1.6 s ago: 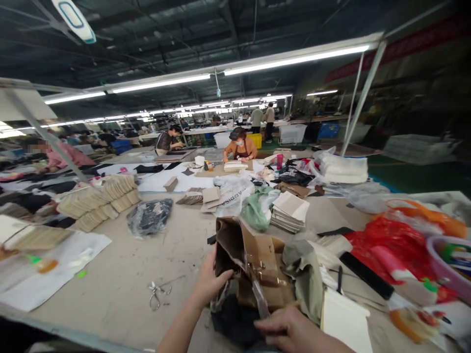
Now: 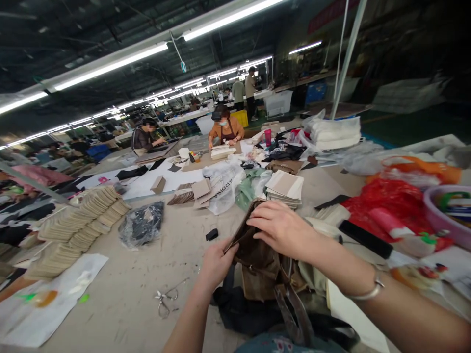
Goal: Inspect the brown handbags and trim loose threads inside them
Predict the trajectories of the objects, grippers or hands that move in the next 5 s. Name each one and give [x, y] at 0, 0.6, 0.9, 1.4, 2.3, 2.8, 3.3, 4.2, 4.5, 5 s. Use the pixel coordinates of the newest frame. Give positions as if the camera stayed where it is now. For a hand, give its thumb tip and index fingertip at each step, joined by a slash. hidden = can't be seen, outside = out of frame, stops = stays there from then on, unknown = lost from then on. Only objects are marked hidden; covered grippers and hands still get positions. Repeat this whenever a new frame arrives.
left hand: [237, 245]/[241, 241] [233, 242]/[234, 234] [233, 241]/[235, 236] [237, 239]/[234, 231] [233, 235]/[233, 241] [232, 236]/[233, 244] [244, 223]/[240, 215] [243, 213]/[239, 219] stops
right hand: [259, 236]/[253, 227] [243, 223]/[250, 223] [242, 221]/[248, 221] [240, 220]/[245, 220] [249, 210]/[251, 211] [247, 211]/[245, 207] [247, 210]/[247, 212] [250, 204]/[251, 200] [256, 206]/[254, 204] [255, 206]/[254, 203]

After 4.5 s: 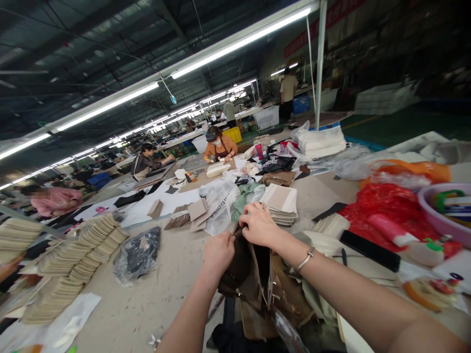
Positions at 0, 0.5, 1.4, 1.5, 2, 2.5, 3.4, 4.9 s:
dark brown handbag: [252, 278] [251, 277] [250, 275] [249, 275] [248, 272] [248, 270] [259, 282] [254, 297]
left hand: [233, 237]/[231, 243] [233, 238]/[230, 243] [231, 237]/[232, 231] [232, 236]/[232, 231] [239, 231]/[235, 228] [236, 222]/[233, 227] unknown
right hand: [245, 229]/[243, 227] [243, 229]/[243, 226] [241, 220]/[239, 220] [240, 220]/[239, 219] [240, 221]/[239, 219] [243, 215]/[245, 194] [287, 289]/[277, 239] [271, 256]/[262, 251]

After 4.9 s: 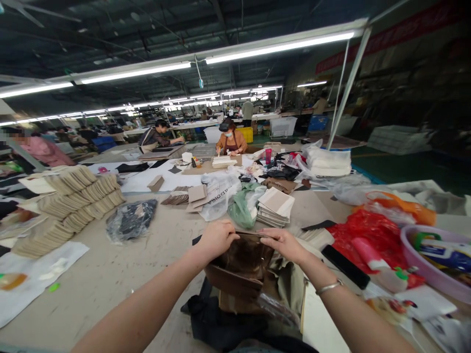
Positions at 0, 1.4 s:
right hand: [263, 241]/[256, 236] [254, 245]/[251, 232]

